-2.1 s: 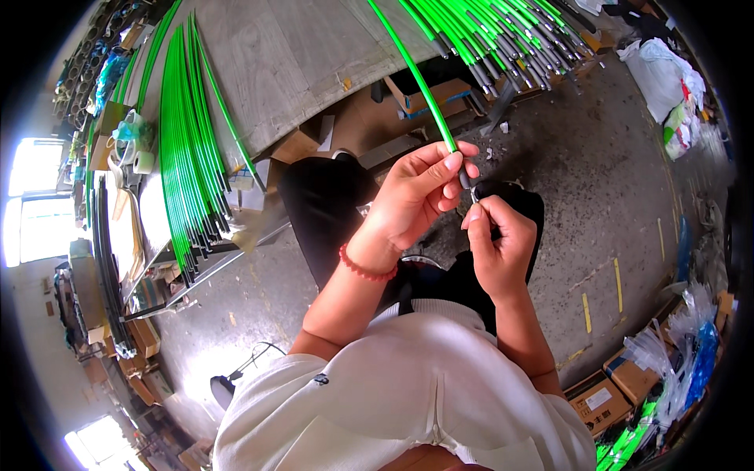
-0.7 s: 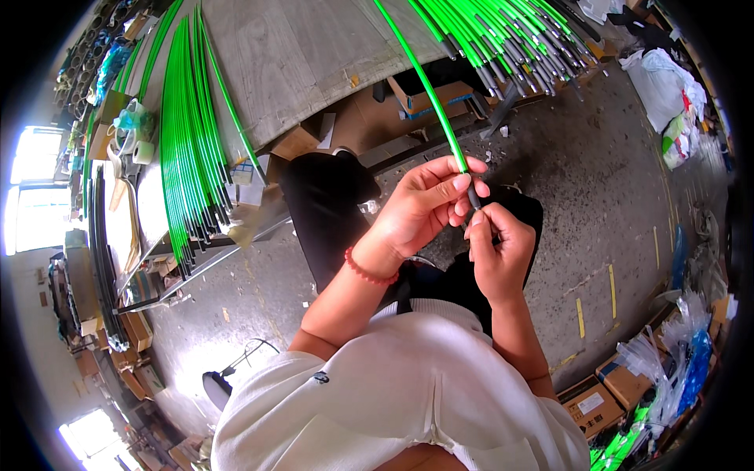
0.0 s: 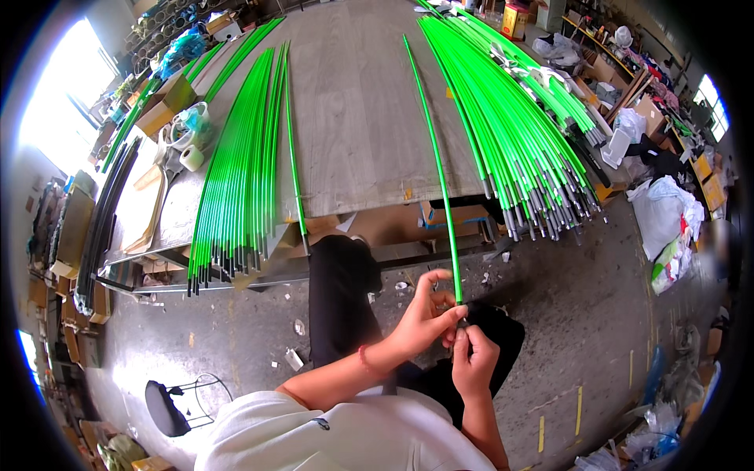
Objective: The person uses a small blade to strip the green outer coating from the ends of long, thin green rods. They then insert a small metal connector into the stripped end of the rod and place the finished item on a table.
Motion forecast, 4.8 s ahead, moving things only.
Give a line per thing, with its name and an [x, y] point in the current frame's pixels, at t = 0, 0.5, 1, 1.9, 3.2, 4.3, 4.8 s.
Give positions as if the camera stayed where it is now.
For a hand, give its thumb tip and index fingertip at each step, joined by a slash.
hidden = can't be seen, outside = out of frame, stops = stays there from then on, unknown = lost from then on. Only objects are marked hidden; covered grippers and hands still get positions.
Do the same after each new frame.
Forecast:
long thin green rod: [442, 174] [443, 175] [442, 176] [412, 189] [511, 298] [518, 310] [522, 296]
small metal blade: [463, 326] [464, 326] [459, 350] hidden hidden hidden hidden
left hand: [461, 310]/[459, 289] [455, 334]/[469, 315] [465, 284]/[454, 243] [466, 258]/[473, 257] [397, 142]/[413, 148] [419, 183]/[429, 200] [461, 220]/[471, 237]
right hand: [462, 330]/[459, 344] [465, 329]/[458, 347] [460, 355]/[456, 370] [548, 387]/[543, 383] [529, 443]/[525, 443] [525, 457]/[520, 456] [524, 464]/[520, 463]

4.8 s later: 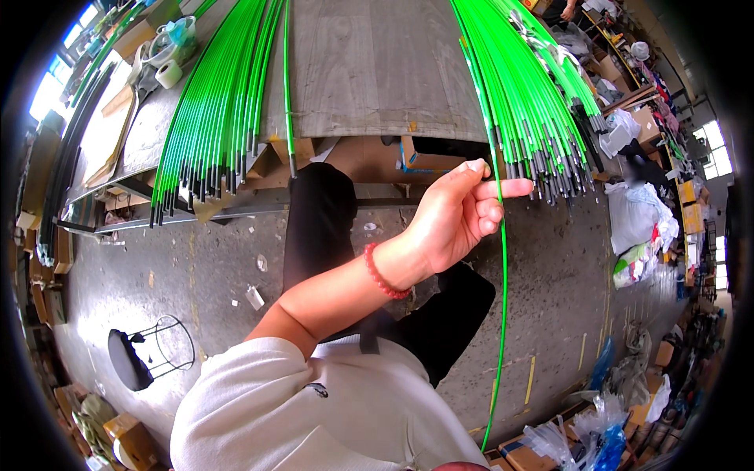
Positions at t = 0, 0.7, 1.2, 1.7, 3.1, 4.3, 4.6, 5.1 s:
long thin green rod: [504, 253] [421, 80] [426, 97] [415, 95] hidden hidden hidden hidden
left hand: [478, 160]/[489, 180] [415, 233]/[423, 206] [413, 266]/[431, 253] [422, 273]/[437, 257] [285, 142]/[265, 122] outside outside/[408, 466] outside
right hand: [483, 424]/[478, 422] [419, 281]/[404, 291] [430, 267]/[413, 284] [433, 272]/[422, 289] [419, 287]/[416, 299] [391, 267]/[394, 268] stops

